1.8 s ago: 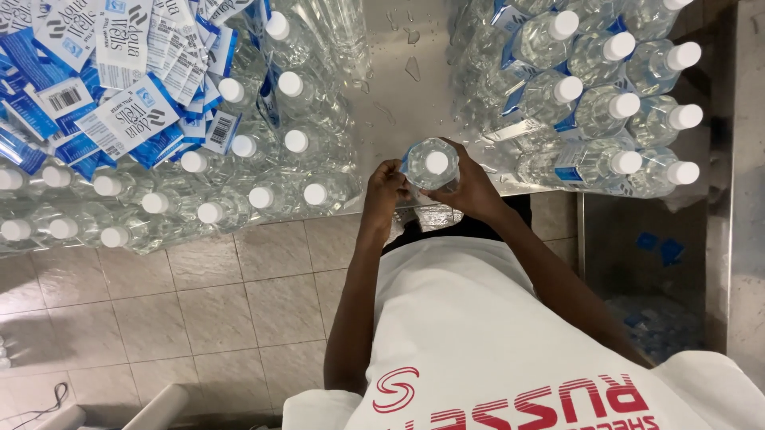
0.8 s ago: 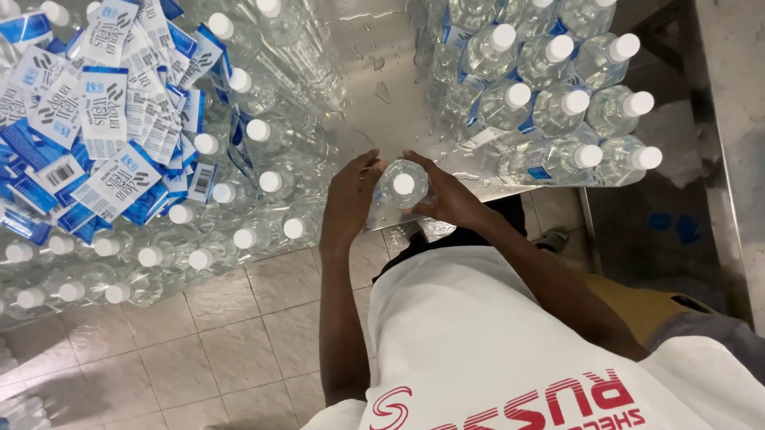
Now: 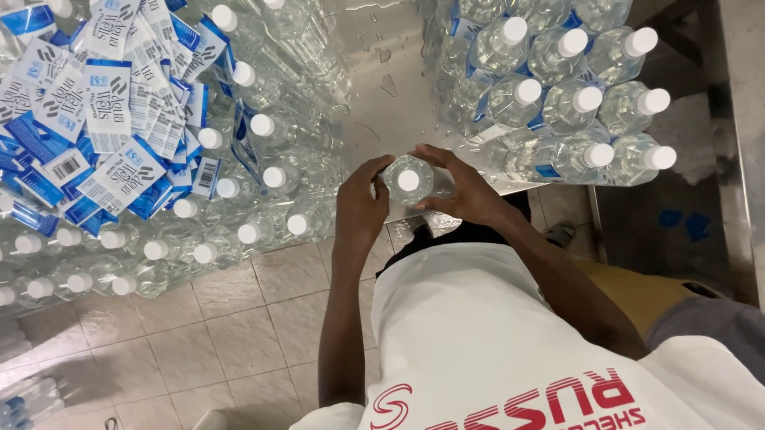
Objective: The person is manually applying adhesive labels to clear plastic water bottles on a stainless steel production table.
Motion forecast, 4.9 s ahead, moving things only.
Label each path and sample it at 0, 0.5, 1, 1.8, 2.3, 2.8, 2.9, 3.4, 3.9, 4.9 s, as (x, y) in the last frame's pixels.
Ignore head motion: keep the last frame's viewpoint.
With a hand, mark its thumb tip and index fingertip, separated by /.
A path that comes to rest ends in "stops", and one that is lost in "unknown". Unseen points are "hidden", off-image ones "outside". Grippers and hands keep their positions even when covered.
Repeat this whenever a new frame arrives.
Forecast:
clear water bottle with white cap and blue label: (408, 180) (410, 177) (407, 163) (401, 154) (404, 160) (406, 161) (405, 164) (407, 174) (407, 181) (406, 181)
left hand: (379, 180)/(391, 156) (383, 170)/(386, 156) (385, 164)/(394, 144) (387, 158)/(398, 145) (378, 165)/(396, 151) (376, 168)/(391, 153) (373, 170)/(392, 154) (375, 185)/(380, 159) (383, 202)/(379, 181) (415, 206)/(377, 162)
right hand: (419, 210)/(421, 145) (419, 209)/(419, 145) (420, 204)/(422, 144) (426, 199)/(421, 147) (419, 206)/(417, 154) (417, 203)/(412, 151) (414, 205)/(412, 149) (408, 214)/(411, 151) (401, 222)/(418, 139) (394, 211)/(405, 163)

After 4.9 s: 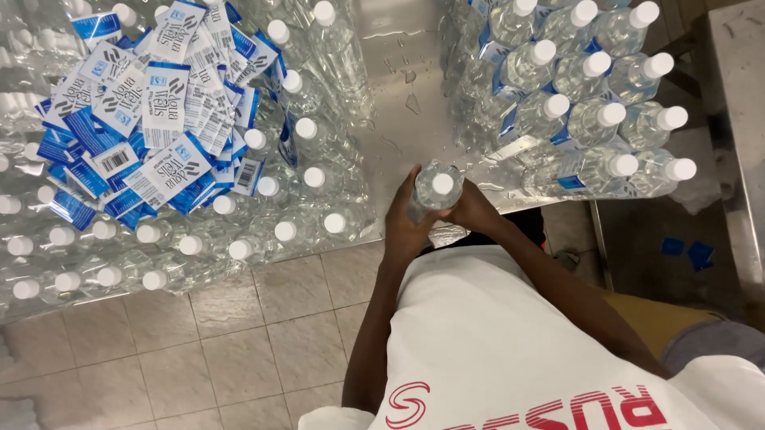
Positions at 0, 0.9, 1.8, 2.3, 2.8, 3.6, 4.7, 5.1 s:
clear water bottle with white cap and blue label: (435, 189) (440, 185) (439, 187) (443, 182) (444, 183) (438, 185) (450, 184) (449, 182)
left hand: (445, 212)/(410, 169) (416, 195)/(414, 190) (435, 204)/(409, 175) (415, 193)/(414, 178) (419, 194)/(418, 188) (416, 189)/(412, 183) (428, 190)/(422, 185) (422, 196)/(425, 192)
right hand: (421, 218)/(431, 174) (426, 216)/(434, 176) (430, 217)/(434, 157) (429, 212)/(435, 162) (425, 211)/(439, 173) (429, 215)/(435, 170) (440, 220)/(444, 177) (438, 207)/(443, 173)

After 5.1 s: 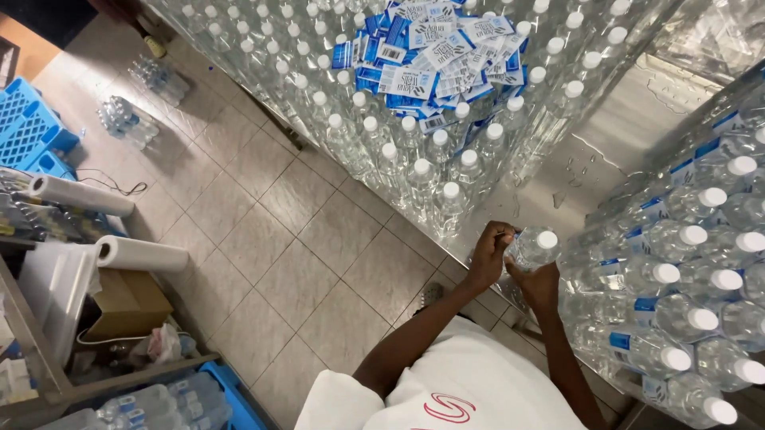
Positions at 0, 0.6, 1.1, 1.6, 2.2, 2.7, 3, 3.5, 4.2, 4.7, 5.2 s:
clear water bottle with white cap and blue label: (531, 250) (530, 266) (569, 290) (591, 307) (585, 312) (593, 315) (593, 310) (587, 309) (587, 310) (587, 310) (596, 308)
left hand: (508, 233)/(511, 233) (510, 275)/(513, 247) (555, 315)/(556, 281) (573, 324)/(582, 282) (576, 336)/(578, 282) (564, 321)/(575, 289) (568, 327)/(575, 285) (556, 305)/(580, 279) (587, 270)/(595, 254) (558, 286)/(583, 270) (572, 305)/(584, 287)
right hand: (504, 259)/(531, 247) (522, 266)/(521, 263) (555, 359)/(565, 335) (720, 403)/(740, 385) (712, 394)/(736, 388) (688, 394)/(733, 383) (688, 395)/(708, 385) (691, 393)/(709, 385) (691, 396)/(710, 386) (681, 404)/(727, 385) (634, 387)/(680, 378)

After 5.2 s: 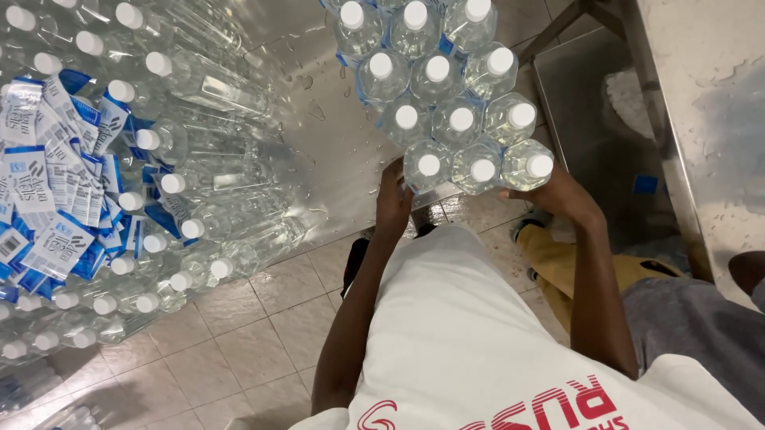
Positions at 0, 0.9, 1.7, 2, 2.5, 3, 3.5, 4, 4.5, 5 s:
clear water bottle with white cap: (209, 87) hidden (198, 79) (206, 82) (292, 176) (293, 169) stops
blue and white bottle label: (133, 235) (133, 235) (133, 235) (130, 228) (153, 268) (248, 249) (282, 243) (287, 245) (303, 249) (279, 249)
left hand: (413, 183)/(403, 160) (398, 235)/(394, 217) (137, 323)/(131, 302) (145, 250)/(138, 232) (116, 281)/(109, 269) (204, 258)/(213, 247) (255, 217)/(268, 252) (215, 216)/(253, 234) (277, 247)/(278, 221) (262, 242)/(249, 234)
right hand: (497, 200)/(515, 144) (514, 237)/(515, 231) (193, 113)/(152, 51) (193, 114)/(174, 64) (273, 206)/(269, 145) (245, 237)/(266, 233) (252, 216)/(286, 229) (283, 250)/(297, 243) (302, 237)/(303, 239) (287, 238)/(294, 232)

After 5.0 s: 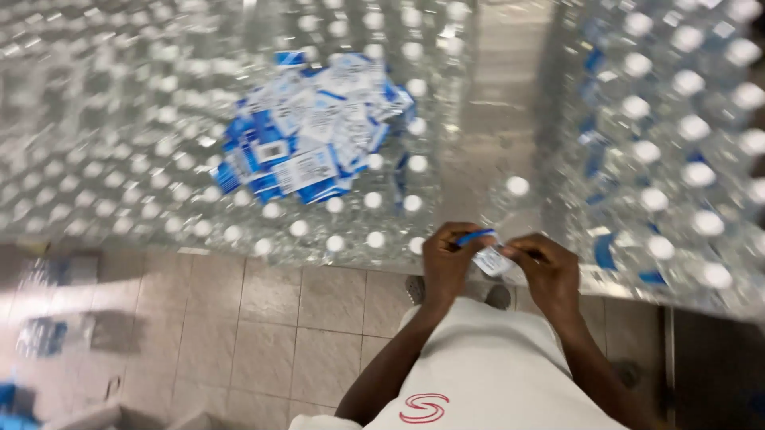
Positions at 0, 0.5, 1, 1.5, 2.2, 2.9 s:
blue and white bottle label: (486, 252) (477, 259) (475, 255) (428, 280) (454, 326) (530, 220)
left hand: (493, 238)/(478, 227) (466, 233)/(468, 226) (429, 238)/(460, 239) (392, 268)/(405, 289) (443, 317)/(458, 319) (512, 236)/(506, 231)
right hand: (500, 246)/(508, 244) (488, 240)/(484, 232) (485, 240)/(485, 237) (460, 255)/(459, 253) (483, 312)/(485, 314) (538, 235)/(543, 231)

